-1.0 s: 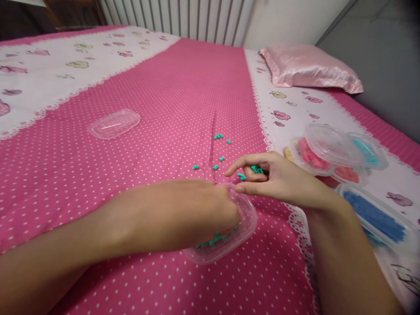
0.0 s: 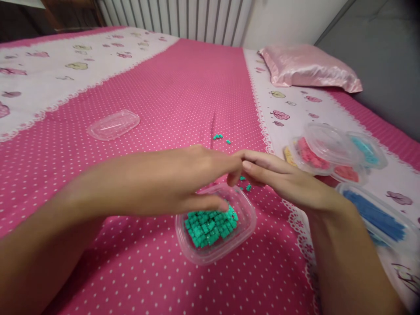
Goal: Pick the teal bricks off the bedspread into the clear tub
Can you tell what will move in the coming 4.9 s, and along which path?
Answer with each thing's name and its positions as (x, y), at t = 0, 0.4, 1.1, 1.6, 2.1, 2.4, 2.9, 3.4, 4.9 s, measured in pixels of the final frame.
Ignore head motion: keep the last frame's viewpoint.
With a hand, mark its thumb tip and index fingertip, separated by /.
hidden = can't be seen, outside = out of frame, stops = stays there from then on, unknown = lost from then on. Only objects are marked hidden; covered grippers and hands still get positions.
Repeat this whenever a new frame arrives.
handful of teal bricks: hidden hidden (247, 179) (246, 181) (251, 170) (249, 171) (248, 172) hidden hidden
left hand: (229, 203)/(233, 192) (227, 171)/(228, 172) (231, 181)/(236, 185) (230, 189)/(229, 191) (217, 211)/(208, 226) (219, 207)/(211, 223) (222, 210)/(213, 224) (231, 216)/(226, 207) (237, 178)/(228, 175)
right hand: (239, 166)/(224, 169) (231, 179)/(220, 173) (232, 190)/(235, 188) (234, 190)/(228, 191) (236, 176)/(228, 171) (235, 176)/(226, 172) (234, 177)/(225, 172) (237, 173)/(229, 171) (234, 182)/(240, 188)

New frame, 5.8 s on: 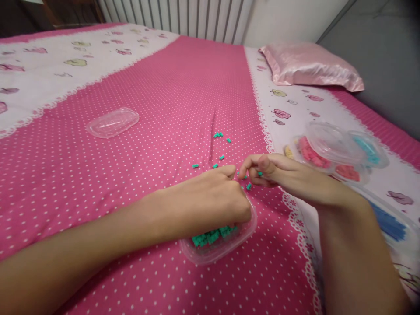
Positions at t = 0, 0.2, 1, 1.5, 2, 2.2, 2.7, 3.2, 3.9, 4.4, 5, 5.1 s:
left hand: (232, 208)/(222, 222) (233, 209)/(221, 220) (246, 175)/(244, 169) (242, 173)/(230, 175) (237, 174)/(226, 179) (239, 178)/(227, 184) (227, 204)/(217, 215) (236, 179)/(242, 182) (238, 167)/(262, 161) (233, 146)/(228, 151) (189, 163)/(191, 157) (192, 164)/(192, 160)
right hand: (255, 157)/(244, 180) (252, 158)/(242, 180) (246, 168)/(238, 168) (241, 173)/(234, 159) (236, 178)/(233, 161) (237, 182)/(234, 163) (251, 150)/(241, 152) (252, 149)/(245, 154) (228, 146)/(243, 141) (234, 147)/(249, 140) (202, 205)/(199, 214) (204, 212)/(202, 222)

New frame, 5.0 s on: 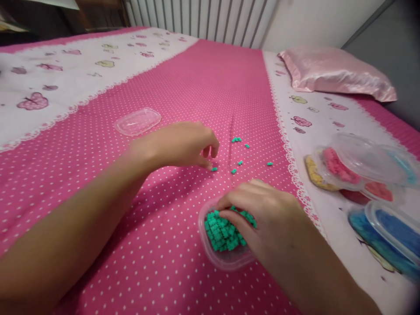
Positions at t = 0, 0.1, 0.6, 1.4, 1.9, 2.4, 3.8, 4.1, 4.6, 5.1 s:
small teal brick: (215, 169) (215, 169) (215, 170) (228, 190) hidden hidden hidden hidden hidden hidden
small teal brick: (234, 171) (234, 171) (234, 171) (234, 171) (234, 171) (234, 171) (234, 171) (234, 170) (235, 161) hidden
small teal brick: (240, 163) (240, 163) (240, 163) (240, 163) (240, 163) (240, 163) (240, 163) (240, 163) (240, 164) (249, 157)
left hand: (210, 164)/(211, 158) (212, 165)/(212, 161) (208, 163)/(203, 167) (230, 192)/(222, 195) (218, 195)/(215, 197) (216, 189)/(212, 190) (223, 163)/(225, 162) (233, 174)/(237, 171) (231, 164)/(234, 166) (236, 215)/(238, 208)
right hand: (224, 208)/(222, 216) (224, 215)/(222, 224) (221, 217)/(220, 231) (234, 187)/(227, 187) (231, 207)/(231, 214) (222, 219)/(226, 228) (261, 174)/(255, 177) (258, 161)/(249, 152) (240, 166)/(234, 166) (247, 160)/(237, 158)

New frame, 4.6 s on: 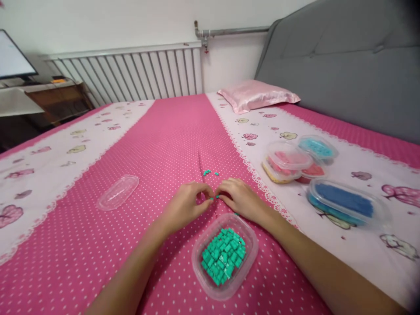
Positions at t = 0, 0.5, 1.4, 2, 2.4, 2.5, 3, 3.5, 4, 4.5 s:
left hand: (210, 201)/(213, 201) (227, 245)/(226, 239) (227, 263)/(217, 275) (237, 263)/(225, 269) (233, 262)/(225, 265) (231, 260)/(226, 261) (233, 263)/(225, 261) (242, 243)/(227, 267) (233, 252)/(222, 258) (225, 252)/(227, 262)

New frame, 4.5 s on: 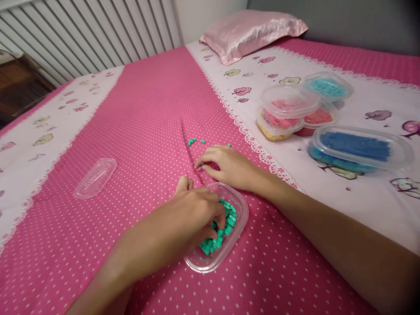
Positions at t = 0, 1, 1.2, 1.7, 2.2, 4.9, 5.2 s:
left hand: (211, 225)/(212, 235) (222, 219)/(210, 232) (225, 216)/(213, 229) (227, 216)/(216, 230) (213, 209)/(211, 211) unknown
right hand: (205, 166)/(196, 170) (205, 166)/(196, 170) (205, 167)/(196, 171) (205, 167)/(196, 171) (206, 163)/(195, 161) (228, 213)/(230, 227) (220, 198)/(222, 210)

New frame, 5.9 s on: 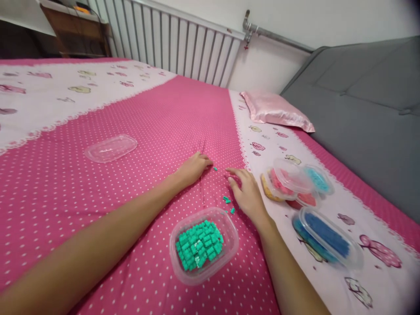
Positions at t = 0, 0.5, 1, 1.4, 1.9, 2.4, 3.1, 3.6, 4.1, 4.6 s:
small cluster of teal bricks: hidden (197, 189) (194, 194) (195, 196) (195, 196) (195, 197) (200, 211) (196, 204) (193, 199) (193, 199)
left hand: (212, 169)/(213, 166) (197, 191)/(204, 185) (196, 198)/(200, 190) (194, 199)/(200, 194) (193, 200)/(200, 195) (193, 201)/(201, 196) (206, 217)/(213, 208) (199, 207)/(208, 201) (192, 200)/(203, 196) (191, 201)/(204, 197)
right hand: (230, 177)/(225, 171) (207, 192)/(206, 184) (212, 199)/(204, 197) (205, 243)/(196, 250) (212, 242)/(207, 247) (219, 238)/(216, 247) (212, 212)/(213, 211) (215, 220)/(211, 216) (207, 247)/(203, 256) (207, 246)/(206, 261)

